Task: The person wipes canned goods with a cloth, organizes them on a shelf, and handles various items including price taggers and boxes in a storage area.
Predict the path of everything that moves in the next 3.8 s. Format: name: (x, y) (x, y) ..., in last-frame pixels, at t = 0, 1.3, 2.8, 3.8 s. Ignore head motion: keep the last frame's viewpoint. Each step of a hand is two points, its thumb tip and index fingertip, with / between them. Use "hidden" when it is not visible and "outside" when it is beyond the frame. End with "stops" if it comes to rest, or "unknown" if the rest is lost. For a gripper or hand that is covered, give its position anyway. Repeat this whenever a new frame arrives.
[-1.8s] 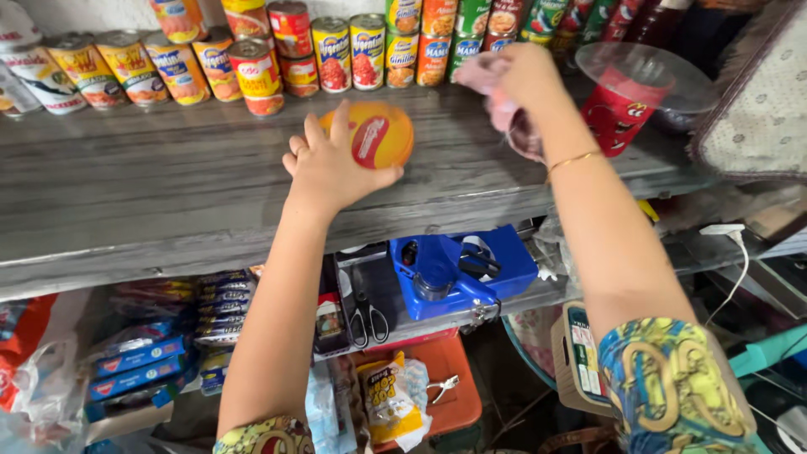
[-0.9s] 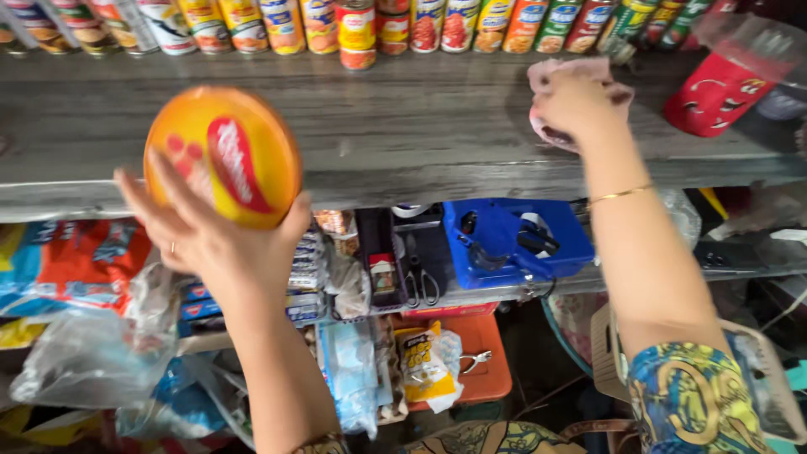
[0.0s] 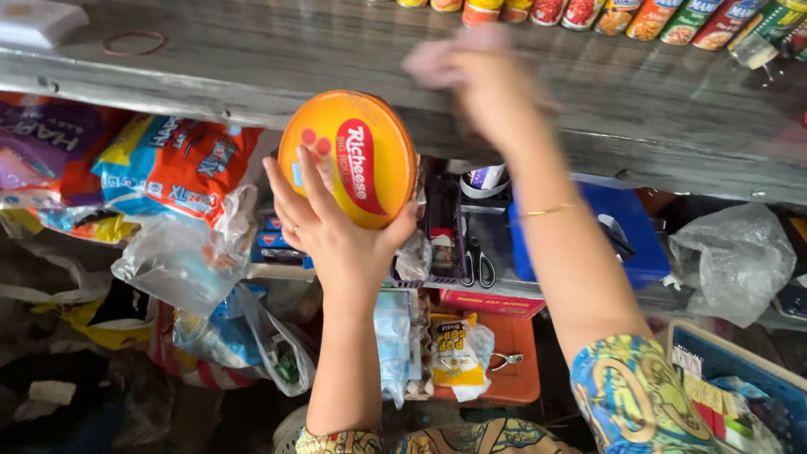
round orange Richeese container: (349, 160) (338, 195) (315, 225) (652, 117)
pink cloth: (454, 61) (483, 52) (358, 65) outside
left hand: (415, 209)/(298, 153) (401, 240)/(291, 179) (387, 255)/(260, 243) (668, 204)/(663, 93)
right hand: (463, 80)/(449, 69) (430, 48)/(431, 47) (400, 111)/(376, 103) (750, 280)/(755, 257)

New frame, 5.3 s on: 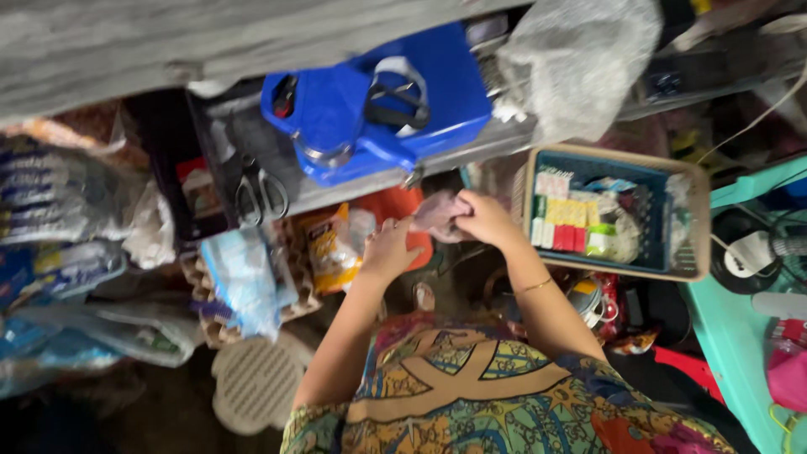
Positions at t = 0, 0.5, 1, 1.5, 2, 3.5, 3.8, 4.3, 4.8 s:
pink cloth: (439, 217) (421, 199) (303, 215) stops
bubble wrap bag: (580, 61) (580, 61) (580, 61) (580, 61) (580, 61) (313, 289) (274, 284) (273, 285) (269, 298)
blue price tagger: (338, 116) (338, 116) (338, 116) (338, 116) (338, 116) (293, 123) (321, 144) (348, 204) (365, 241)
white paper scrap: (507, 110) (507, 110) (526, 95) (494, 144) (399, 306) stops
left hand: (421, 251)/(409, 218) (413, 254)/(400, 233) (452, 252)/(448, 229) (458, 216)/(452, 191) (435, 200)/(431, 187) (300, 252)/(313, 227) (287, 248)/(280, 221) (315, 234)/(312, 199) (321, 221)/(331, 192)
right hand: (456, 222)/(462, 209) (435, 215)/(445, 195) (517, 115)/(522, 97) (487, 146)/(492, 125) (463, 190)/(465, 195) (348, 168)/(332, 131) (400, 198)/(396, 154) (438, 249)/(422, 216) (449, 287)/(439, 252)

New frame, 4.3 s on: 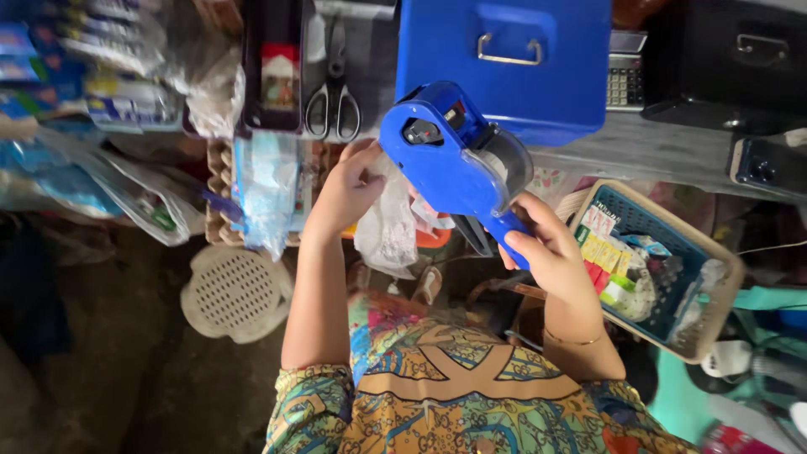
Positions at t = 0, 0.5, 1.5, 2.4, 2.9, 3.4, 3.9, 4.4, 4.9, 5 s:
bubble wrap bag: (388, 227) (381, 237) (422, 152) (453, 175) (466, 186) (427, 207) (488, 189) (519, 206) (511, 197) (495, 201)
blue price tagger: (456, 161) (441, 207) (440, 177) (450, 180) (447, 196) (446, 218) (499, 178) (543, 200) (544, 189) (513, 183)
left hand: (378, 180)/(387, 143) (389, 169)/(410, 142) (401, 191)/(409, 186) (458, 179)/(440, 138) (429, 151)/(425, 147) (486, 173)/(483, 170) (436, 246)/(421, 203) (452, 262)/(447, 226) (452, 263)/(453, 249) (453, 204)/(442, 141)
right hand: (511, 237)/(504, 197) (504, 277)/(502, 238) (472, 242)/(460, 234) (453, 238)/(479, 220) (472, 244)/(488, 228) (455, 245)/(472, 227) (482, 243)/(482, 232) (490, 237)/(499, 224) (485, 234)/(481, 228) (468, 237)/(465, 236)

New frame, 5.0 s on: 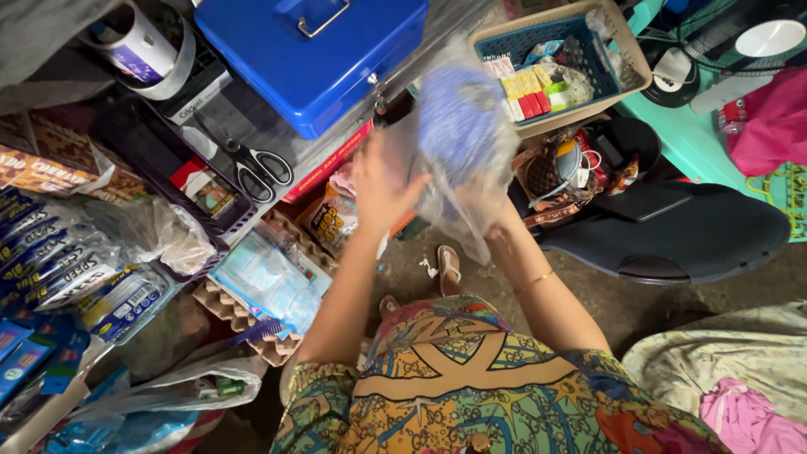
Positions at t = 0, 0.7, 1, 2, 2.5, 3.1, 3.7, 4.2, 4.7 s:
bubble wrap bag: (456, 145) (418, 164) (401, 156) (412, 108) (463, 95) (467, 114) (453, 117) (457, 117) (424, 147)
blue price tagger: (456, 124) (402, 152) (397, 144) (404, 104) (447, 88) (452, 104) (441, 109) (438, 103) (411, 140)
white DUODELI box: hidden hidden hidden hidden (335, 34) (303, 51) (268, 63) (263, 59) (270, 51)
left hand: (425, 177)/(377, 136) (411, 195)/(387, 165) (415, 196)/(387, 169) (188, 10)/outside (262, 96)/(238, 66) (322, 140)/(323, 111) (268, 144)/(258, 112) (235, 161)/(262, 126) (233, 115)/(224, 99)
right hand: (454, 195)/(451, 196) (478, 169)/(486, 152) (437, 197)/(449, 146) (436, 155)/(451, 99) (462, 147)/(496, 98) (471, 166)/(505, 125) (472, 169)/(495, 135) (472, 170)/(500, 136) (459, 187)/(471, 158)

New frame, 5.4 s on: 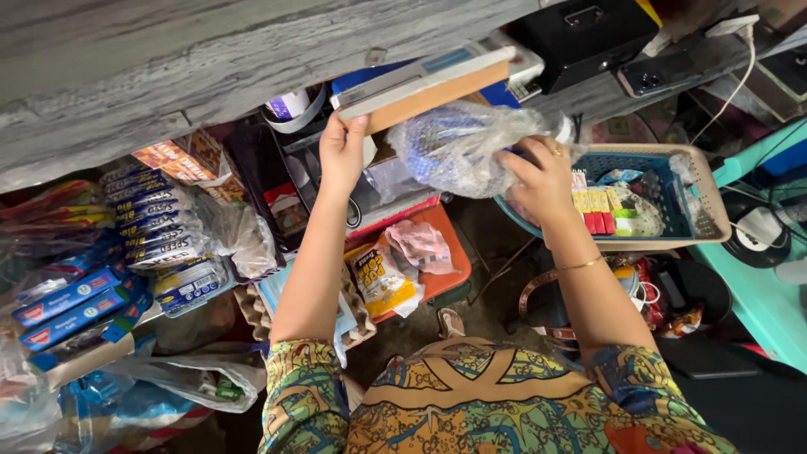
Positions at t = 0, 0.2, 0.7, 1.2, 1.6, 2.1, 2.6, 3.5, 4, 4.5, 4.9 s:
bubble wrap bag: (469, 148) (466, 138) (417, 153) (414, 152) hidden hidden hidden hidden hidden hidden hidden
white DUODELI box: (429, 91) (428, 96) (429, 94) (422, 90) (424, 105) (419, 123) (440, 103) (436, 123) (441, 134) (442, 127) (440, 115)
blue cash box: (422, 101) (422, 101) (422, 101) (422, 101) (422, 101) (422, 101) (406, 124) (386, 136) (393, 126) stops
black ridged coin tray: hidden hidden hidden hidden hidden hidden hidden (338, 78) (366, 87) (397, 97) (425, 107)
left hand: (364, 116)/(365, 112) (371, 121)/(372, 109) (375, 132)/(374, 125) (385, 140)/(382, 129) (407, 179)/(390, 148) (392, 192)/(384, 159) (373, 141)/(344, 126) (330, 144)/(329, 138) (337, 71)/(327, 46) (345, 70)/(345, 48) (431, 201)/(411, 139)
right hand: (514, 177)/(498, 157) (502, 153)/(485, 144) (446, 151)/(436, 139) (435, 148)/(430, 125) (516, 99)/(536, 73) (486, 138)/(496, 126) (501, 103)/(519, 94) (508, 125)/(518, 107) (514, 127)/(522, 111) (511, 130)/(530, 112) (508, 128)/(522, 115)

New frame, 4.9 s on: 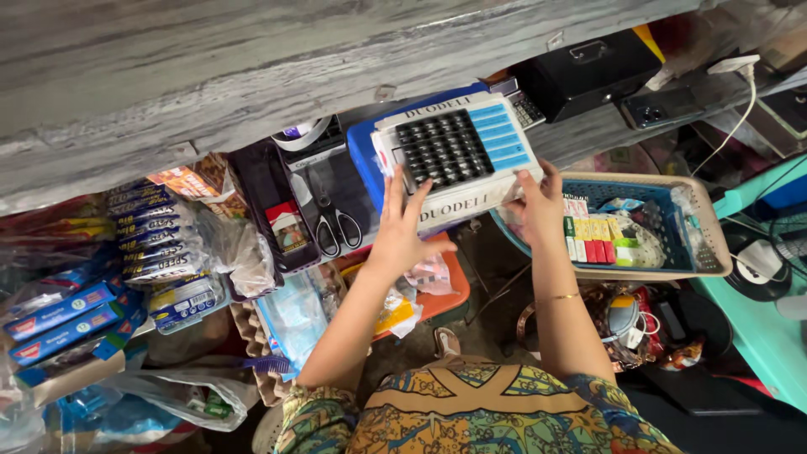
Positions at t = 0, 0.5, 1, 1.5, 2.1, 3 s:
blue cash box: (422, 164) (422, 164) (422, 164) (436, 160) (424, 159) (445, 157)
left hand: (446, 240)/(428, 181) (391, 117)/(368, 93) (374, 149)/(357, 132) (377, 156)/(356, 140) (395, 253)/(372, 227) (428, 236)/(402, 213)
right hand: (522, 171)/(535, 157) (508, 71)/(515, 61) (465, 158)/(475, 137) (474, 217)/(511, 191) (429, 209)/(482, 180) (471, 200)/(471, 206)

